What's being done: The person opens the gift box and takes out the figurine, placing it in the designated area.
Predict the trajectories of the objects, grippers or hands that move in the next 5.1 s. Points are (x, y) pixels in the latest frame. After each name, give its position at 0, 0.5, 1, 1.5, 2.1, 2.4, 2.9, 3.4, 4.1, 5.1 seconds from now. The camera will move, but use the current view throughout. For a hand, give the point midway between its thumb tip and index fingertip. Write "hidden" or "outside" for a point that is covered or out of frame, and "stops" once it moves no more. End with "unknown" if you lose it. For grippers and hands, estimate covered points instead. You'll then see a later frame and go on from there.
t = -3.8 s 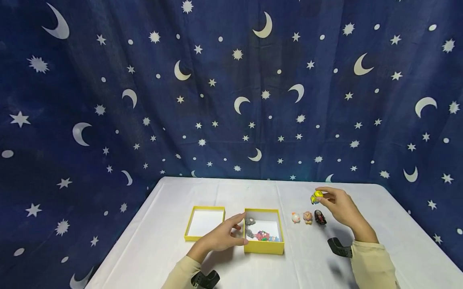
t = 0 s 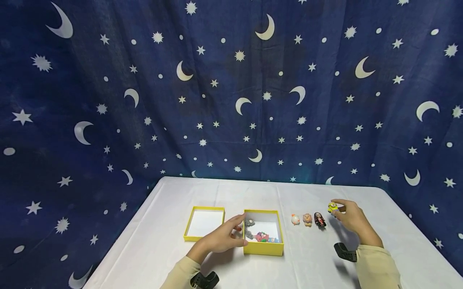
yellow and blue minion figurine: (333, 208) (333, 214) (334, 215) (333, 217) stops
right hand: (336, 207) (338, 214) (338, 214) (336, 217) (337, 218) (336, 218) (337, 218) (339, 216) (336, 204) (304, 202)

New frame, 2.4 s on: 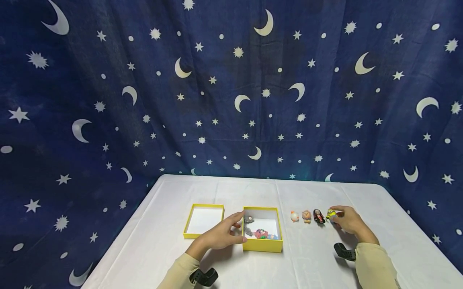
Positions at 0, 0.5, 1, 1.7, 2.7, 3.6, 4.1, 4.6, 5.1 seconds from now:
right hand: (335, 214) (336, 215) (338, 213) (335, 201) (303, 199) (274, 208) (261, 225) (263, 232) (262, 232)

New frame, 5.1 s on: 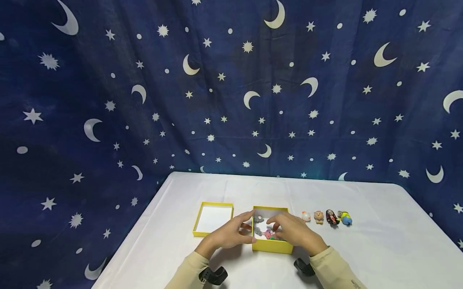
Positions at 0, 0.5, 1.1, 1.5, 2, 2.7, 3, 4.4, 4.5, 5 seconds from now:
pink figurine with green leaves: (269, 235) (269, 235) (269, 235) (269, 235) (271, 236) (272, 235) (270, 226) (283, 205) (285, 203) (293, 200)
right hand: (272, 233) (273, 236) (273, 239) (273, 239) (274, 241) (270, 238) (270, 229) (282, 203) (283, 203) (292, 200)

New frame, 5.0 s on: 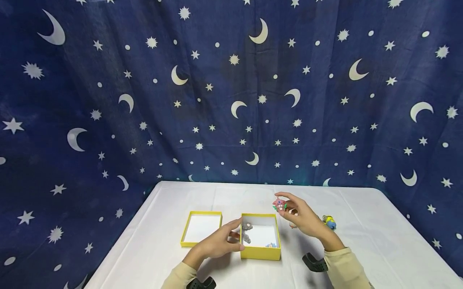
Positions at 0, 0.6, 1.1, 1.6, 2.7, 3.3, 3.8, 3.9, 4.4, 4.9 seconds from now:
pink figurine with green leaves: (280, 205) (291, 203) (305, 199) (303, 209) (307, 216) (304, 216) (300, 219) (300, 221) (298, 228) (300, 234)
right hand: (279, 205) (290, 203) (304, 198) (303, 210) (307, 215) (304, 218) (301, 221) (300, 223) (298, 231) (300, 236)

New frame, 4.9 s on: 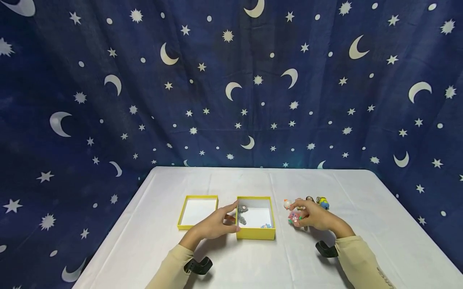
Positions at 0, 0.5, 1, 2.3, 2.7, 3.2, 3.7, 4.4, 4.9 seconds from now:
small light blue figurine: (265, 226) (265, 226) (265, 226) (265, 226) (265, 226) (266, 226) (262, 217) (263, 208) (267, 203)
right hand: (294, 219) (291, 222) (294, 223) (269, 214) (262, 223) (264, 226) (262, 215) (264, 211) (269, 204)

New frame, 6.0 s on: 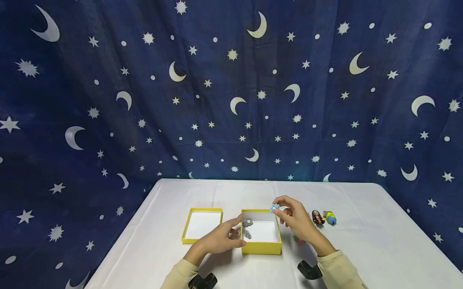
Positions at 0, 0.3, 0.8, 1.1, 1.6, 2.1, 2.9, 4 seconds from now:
small light blue figurine: (274, 208) (277, 205) (279, 206) (283, 201) (289, 199) (294, 201) (303, 202) (319, 210)
right hand: (274, 208) (276, 205) (280, 204) (283, 199) (288, 198) (294, 202) (305, 203) (319, 210)

